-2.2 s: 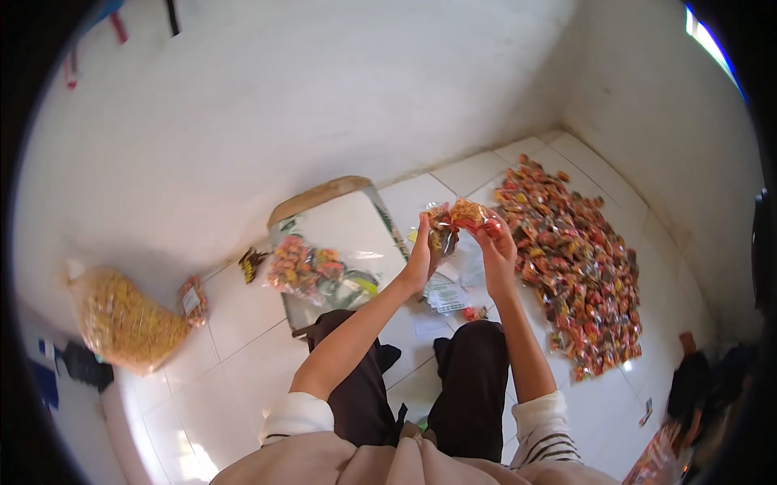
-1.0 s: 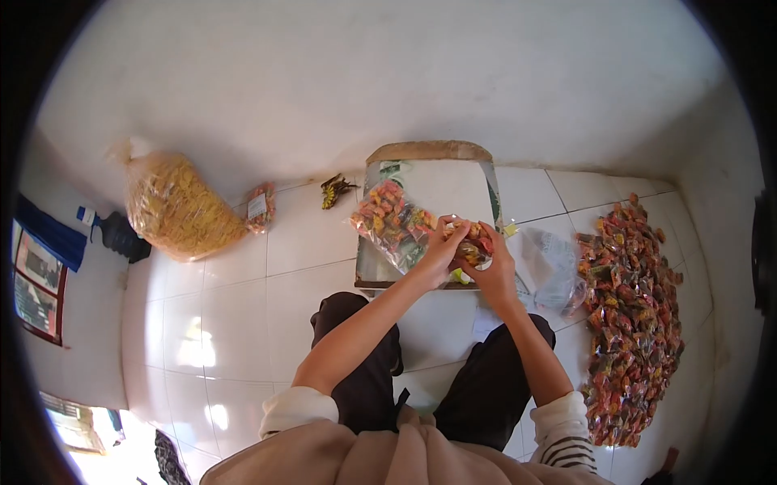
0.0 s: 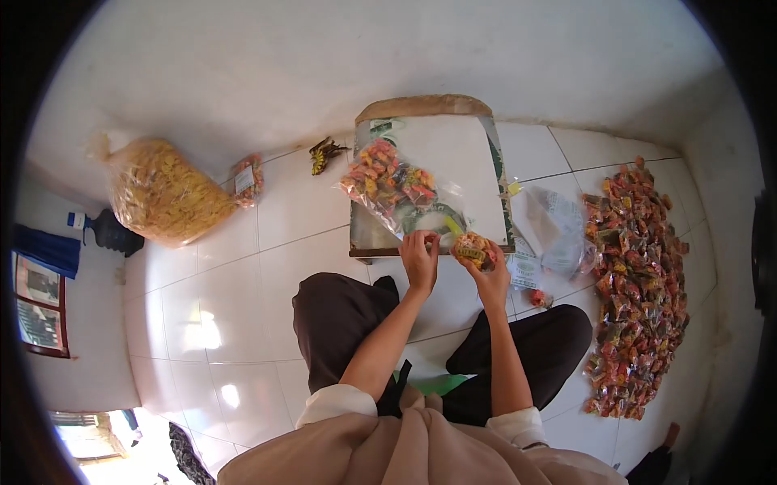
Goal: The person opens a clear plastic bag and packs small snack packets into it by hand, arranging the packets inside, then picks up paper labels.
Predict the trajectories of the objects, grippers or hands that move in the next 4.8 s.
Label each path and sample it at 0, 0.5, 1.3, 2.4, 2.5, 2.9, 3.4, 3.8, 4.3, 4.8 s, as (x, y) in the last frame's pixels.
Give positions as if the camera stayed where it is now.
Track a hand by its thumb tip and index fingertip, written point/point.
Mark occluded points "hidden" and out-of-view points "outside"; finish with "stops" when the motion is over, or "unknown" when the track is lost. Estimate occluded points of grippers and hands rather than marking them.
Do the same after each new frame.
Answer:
bunch of small snack packets: (474, 250) (493, 249) (475, 247) (402, 218) (397, 217) (396, 215) (388, 211) (381, 206) stops
left hand: (439, 241)/(433, 236) (440, 254)/(433, 243) (433, 247)/(427, 249) (375, 205)/(358, 213) (380, 207)/(364, 212) (388, 211)/(359, 214) (379, 207)/(358, 212) (378, 207)/(353, 199) (370, 212)/(365, 213) (371, 209)/(352, 204)
right hand: (468, 260)/(490, 242) (486, 256)/(509, 247) (466, 257)/(492, 243) (401, 234)/(416, 208) (395, 232)/(410, 206) (411, 233)/(405, 207) (391, 213)/(397, 204) (388, 215)/(386, 196) (385, 210)/(392, 198) (383, 242)/(385, 205)

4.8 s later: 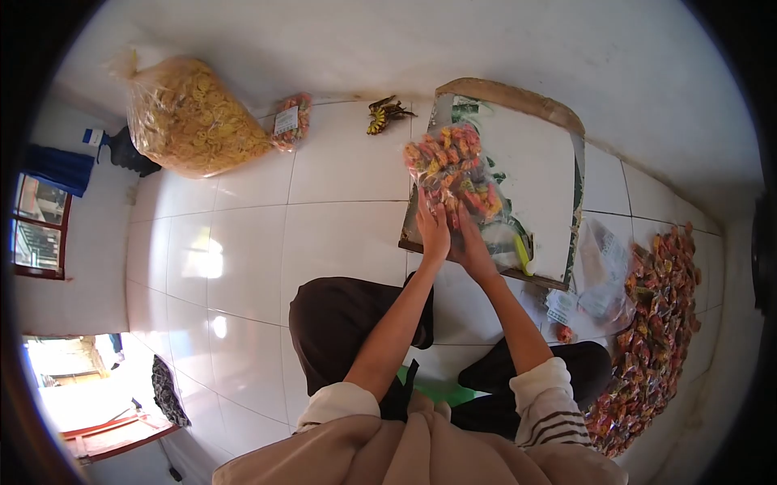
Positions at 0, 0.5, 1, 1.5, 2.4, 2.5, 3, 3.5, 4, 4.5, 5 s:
bunch of small snack packets: hidden hidden hidden hidden (606, 383) (602, 385) (651, 367) (655, 290) (553, 227) (541, 215) (533, 234)
left hand: (440, 202)/(417, 189) (460, 202)/(421, 186) (486, 199)/(472, 179) (650, 377)/(652, 373) (603, 382)/(601, 370) (602, 385)/(598, 377) (638, 370)/(653, 350) (650, 303)/(661, 256) (541, 177)/(566, 210) (528, 186)/(529, 182) (544, 208)/(543, 193)
right hand: (445, 245)/(459, 205) (454, 226)/(465, 198) (531, 308)/(533, 282) (646, 428)/(651, 419) (601, 389)/(611, 392) (602, 388)/(609, 391) (650, 383)/(654, 374) (650, 299)/(667, 289) (555, 237)/(574, 220) (518, 240)/(572, 205) (512, 250)/(551, 209)

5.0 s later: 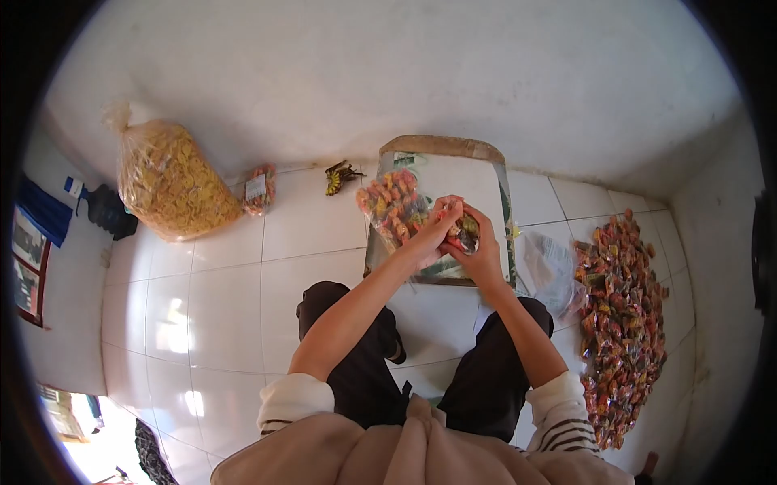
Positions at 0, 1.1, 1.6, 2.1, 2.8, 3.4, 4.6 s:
bunch of small snack packets: (459, 228) (466, 311) (439, 272) (428, 252) (417, 237) stops
left hand: (460, 206)/(462, 201) (427, 272)/(432, 249) (431, 259)/(433, 243) (411, 229)/(416, 215) (412, 237)/(419, 216) (423, 238)/(424, 209) (423, 243)/(427, 218)
right hand: (447, 244)/(467, 207) (462, 308)/(476, 308) (431, 271)/(439, 261) (422, 253)/(431, 240) (415, 246)/(426, 226) (419, 244)/(430, 225) (429, 220)/(432, 216)

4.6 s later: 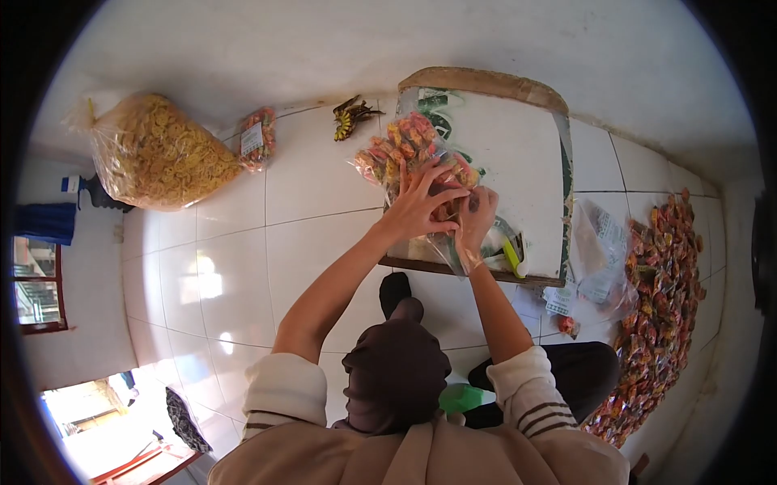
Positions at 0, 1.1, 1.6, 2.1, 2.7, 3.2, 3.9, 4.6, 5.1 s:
left hand: (456, 230)/(464, 196) (455, 208)/(457, 170) (458, 209)/(462, 176) (460, 216)/(464, 173) (456, 216)/(459, 169) (455, 221)/(451, 160) (458, 218)/(464, 181) (428, 181)/(430, 156) (434, 185)/(435, 160)
right hand: (466, 194)/(470, 189) (461, 211)/(466, 199) (458, 234)/(463, 222) (477, 203)/(479, 179) (473, 180)/(475, 176) (459, 182)/(461, 174) (471, 194)/(475, 186) (479, 234)/(484, 214) (448, 210)/(454, 203)

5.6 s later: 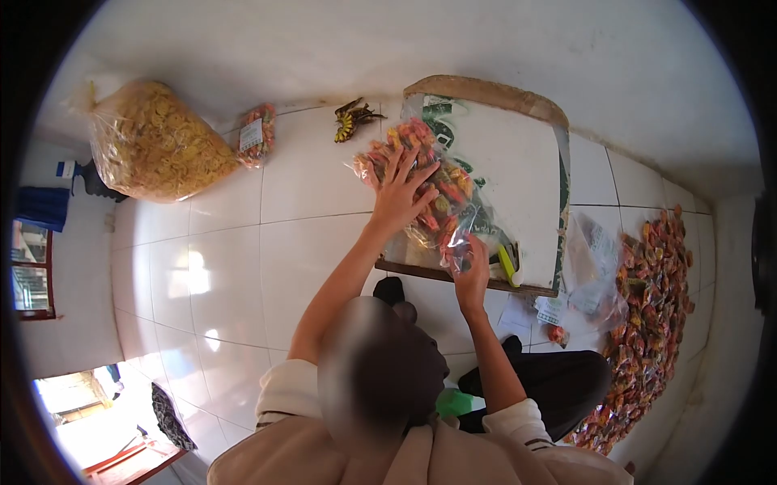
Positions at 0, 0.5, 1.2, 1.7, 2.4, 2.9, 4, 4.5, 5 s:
clear plastic bag of snack packets: (424, 187) (422, 187) (420, 185) (419, 184) (415, 179) (416, 179) (421, 185) (456, 186) (457, 181)
left hand: (436, 193)/(436, 166) (435, 194)/(436, 169) (431, 195)/(435, 169) (438, 211)/(445, 178) (438, 214)/(446, 181) (435, 214)/(426, 176) (420, 178)/(412, 148) (447, 186)/(420, 153) (445, 187)/(429, 154)
right hand: (450, 258)/(466, 236) (446, 240)/(451, 218) (448, 224)/(450, 211) (447, 229)/(447, 219) (442, 228)/(447, 215) (444, 212)/(450, 206) (436, 223)/(440, 215) (459, 234)/(463, 231) (457, 221)/(460, 219)

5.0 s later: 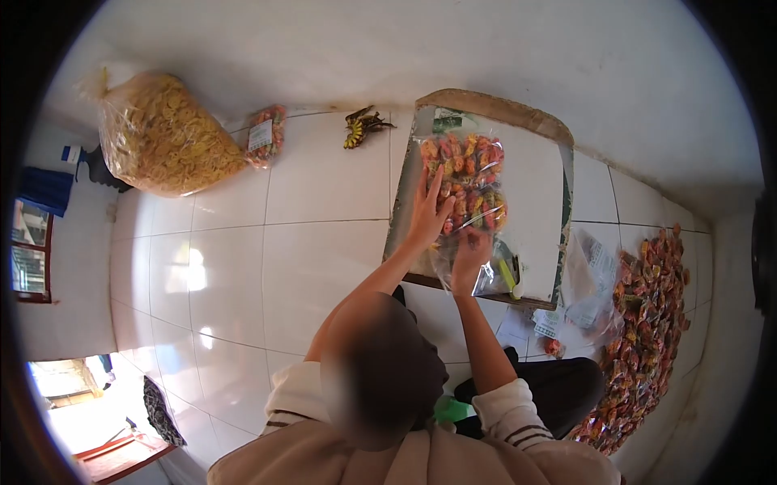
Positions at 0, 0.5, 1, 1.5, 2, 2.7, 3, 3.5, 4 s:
left hand: (453, 199)/(439, 167) (439, 253)/(435, 252) (444, 261)/(441, 261) (452, 197)/(438, 184) (460, 159)/(458, 136) (461, 164)/(460, 142) (461, 163)/(461, 143) (501, 206)/(503, 190) (502, 222)/(501, 216)
right hand: (463, 232)/(466, 231) (446, 250)/(450, 246) (448, 237)/(448, 234) (466, 248)/(476, 237) (467, 226)/(477, 219) (468, 223)/(471, 226) (466, 229)/(472, 228) (477, 221)/(503, 202) (473, 223)/(492, 205)

